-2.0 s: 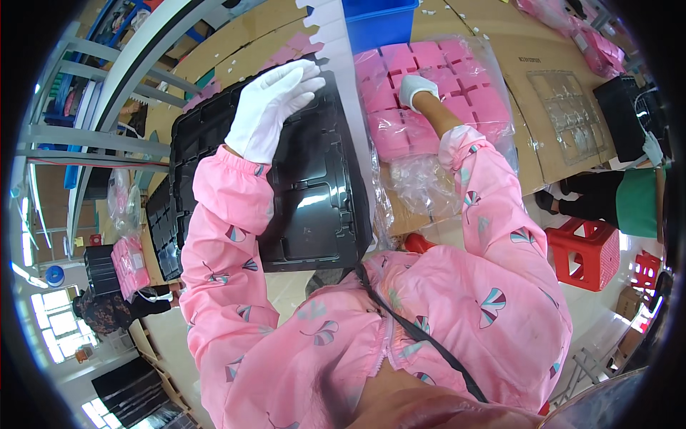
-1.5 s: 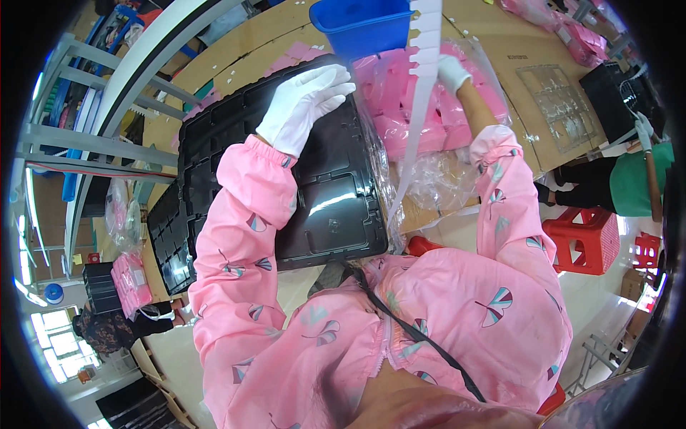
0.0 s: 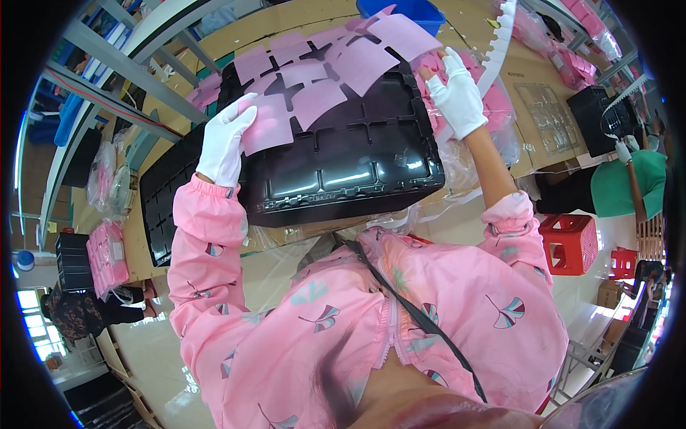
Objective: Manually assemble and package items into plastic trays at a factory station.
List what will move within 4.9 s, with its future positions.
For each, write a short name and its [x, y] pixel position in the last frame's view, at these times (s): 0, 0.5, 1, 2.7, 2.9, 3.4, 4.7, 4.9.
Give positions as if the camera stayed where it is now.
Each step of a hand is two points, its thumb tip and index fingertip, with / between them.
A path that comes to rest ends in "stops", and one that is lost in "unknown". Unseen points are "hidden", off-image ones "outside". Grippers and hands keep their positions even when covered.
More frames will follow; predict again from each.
pink foam sheet with cross cutouts: [327, 75] [316, 86] [323, 99] [314, 110] [312, 112] [320, 111] [322, 113] [325, 110]
left hand: [254, 108]/[256, 95] [252, 124]/[254, 108] [241, 142]/[242, 126] [230, 150]/[224, 138] [219, 149]/[211, 140] [259, 112]/[250, 92] [278, 101]/[249, 88] [282, 88]/[255, 71]
right hand: [421, 69]/[441, 52] [428, 43]/[416, 53] [420, 105]/[413, 99] [415, 117]/[418, 106] [419, 107]/[427, 98] [360, 75]/[373, 66] [359, 80]/[388, 73] [348, 70]/[370, 59]

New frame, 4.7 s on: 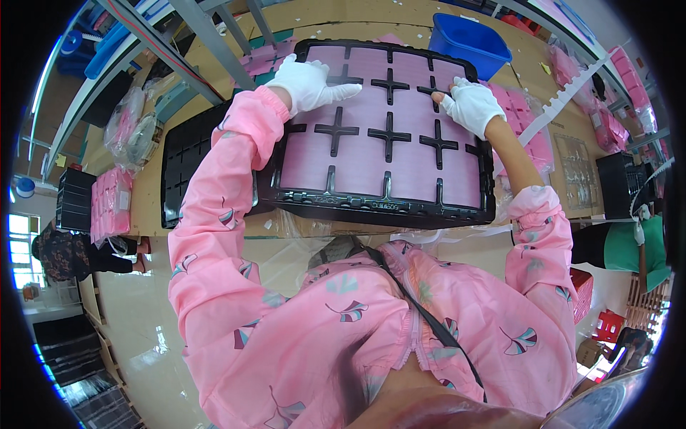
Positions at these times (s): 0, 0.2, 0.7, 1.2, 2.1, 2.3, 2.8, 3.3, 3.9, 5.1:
left hand: [352, 92]/[319, 68] [359, 79]/[330, 53] [356, 81]/[324, 61] [336, 139]/[330, 93] [333, 239]/[317, 164] [336, 240]/[320, 161] [333, 239]/[316, 165] [331, 137]/[313, 92] [355, 86]/[327, 56] [242, 127]/[275, 123]
right hand: [434, 96]/[459, 96] [426, 83]/[445, 77] [434, 85]/[456, 80] [456, 146]/[464, 121] [453, 237]/[456, 196] [454, 231]/[456, 195] [468, 235]/[468, 200] [461, 141]/[463, 117] [441, 87]/[455, 83] [498, 138]/[478, 139]

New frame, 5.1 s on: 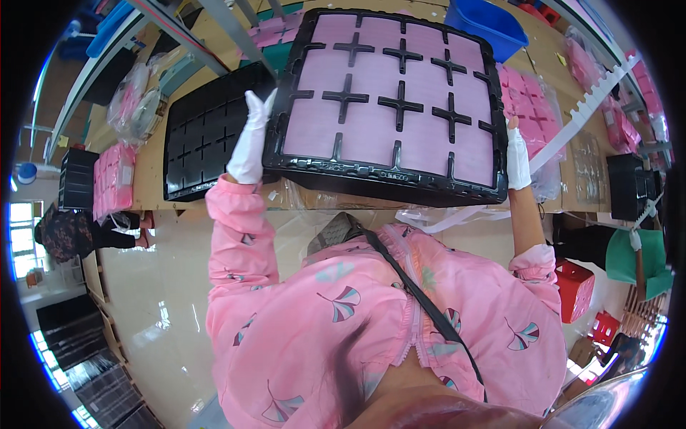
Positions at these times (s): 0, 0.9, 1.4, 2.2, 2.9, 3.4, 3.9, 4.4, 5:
black plastic tray: [401, 93] [401, 94] [395, 82] [164, 134] [207, 134] [217, 125] stops
long white sticker strip: [579, 118] [579, 118] [579, 118] [579, 118] [579, 118] [560, 88] [553, 94] [567, 104] [533, 106]
left hand: [248, 91]/[283, 89] [411, 200]/[404, 129] [386, 158]/[403, 115] [159, 171]/[168, 168] [192, 166]/[195, 179] [271, 149]/[259, 136] [221, 110]/[221, 97] [549, 78]/[553, 50] [546, 70]/[532, 57]
right hand: [512, 118]/[491, 118] [512, 113]/[494, 113] [547, 99]/[535, 90] [559, 104]/[537, 96] [540, 124]/[524, 121] [565, 135]/[557, 128] [536, 102]/[535, 92] [510, 136]/[509, 139] [463, 158]/[471, 156]

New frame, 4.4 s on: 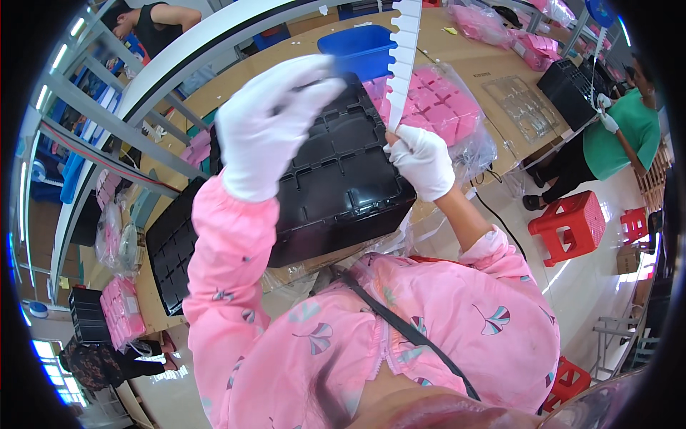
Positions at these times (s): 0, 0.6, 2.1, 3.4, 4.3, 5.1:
long white sticker strip: [401, 80] [349, 122] [355, 190] [318, 180] [323, 165] [319, 154]
small white sticker: hidden hidden [360, 160] [380, 188] stops
left hand: [332, 88]/[322, 63] [356, 73]/[348, 70] [355, 121]/[366, 124] [330, 111]/[339, 123] [342, 106]/[347, 112] [331, 102]/[336, 111]
right hand: [388, 140]/[390, 143] [354, 185]/[359, 180] [366, 144]/[362, 133] [390, 183]/[385, 180] [351, 136]/[351, 129] [336, 144]/[332, 139]

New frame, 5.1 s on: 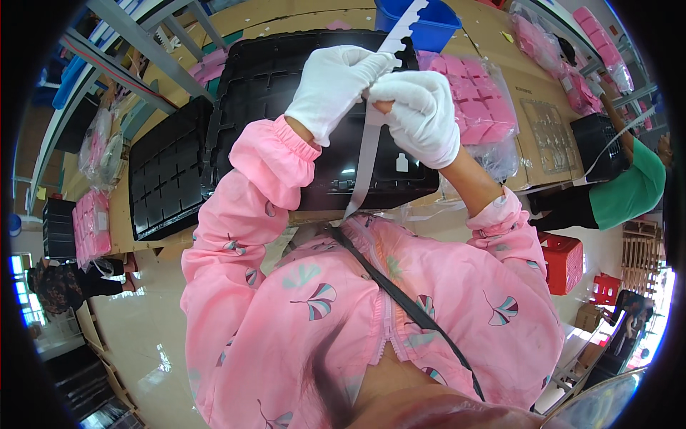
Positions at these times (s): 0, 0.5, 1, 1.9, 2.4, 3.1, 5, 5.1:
long white sticker strip: [374, 113] [361, 82] [355, 77] [359, 102] [354, 114] [446, 134] [376, 122] [360, 122]
small white sticker: [368, 94] [399, 48] [388, 49] hidden hidden [382, 48] stops
small white sticker: hidden hidden hidden hidden [357, 96] [249, 159] [235, 170] [235, 170]
left hand: [391, 57]/[389, 69] [373, 39]/[373, 51] [365, 44]/[366, 53] [383, 43]/[380, 45] [382, 51]/[378, 57] [421, 155]/[422, 148] [387, 68]/[390, 72] [387, 71]/[390, 74]
right hand: [379, 104]/[378, 98] [401, 43]/[397, 42] [387, 47]/[388, 45] [378, 96]/[379, 79] [366, 98]/[367, 91] [253, 147]/[251, 144] [412, 99]/[413, 89] [423, 86]/[425, 76]

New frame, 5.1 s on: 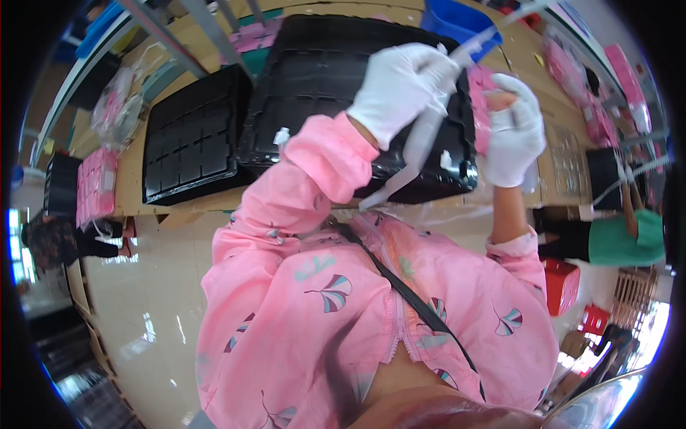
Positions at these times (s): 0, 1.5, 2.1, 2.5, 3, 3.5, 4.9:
long white sticker strip: [433, 113] [539, 129] stops
left hand: [460, 72]/[459, 75] [383, 150]/[383, 143] [371, 149]/[375, 137] [277, 120]/[281, 111] [278, 131]/[275, 139] [272, 117]/[271, 112] [241, 149]/[247, 140]
right hand: [484, 94]/[488, 85] [309, 24]/[308, 26] [331, 10]/[335, 2] [446, 92]/[437, 85] [453, 130]/[448, 123] [361, 124]/[352, 118] [299, 126]/[304, 124]

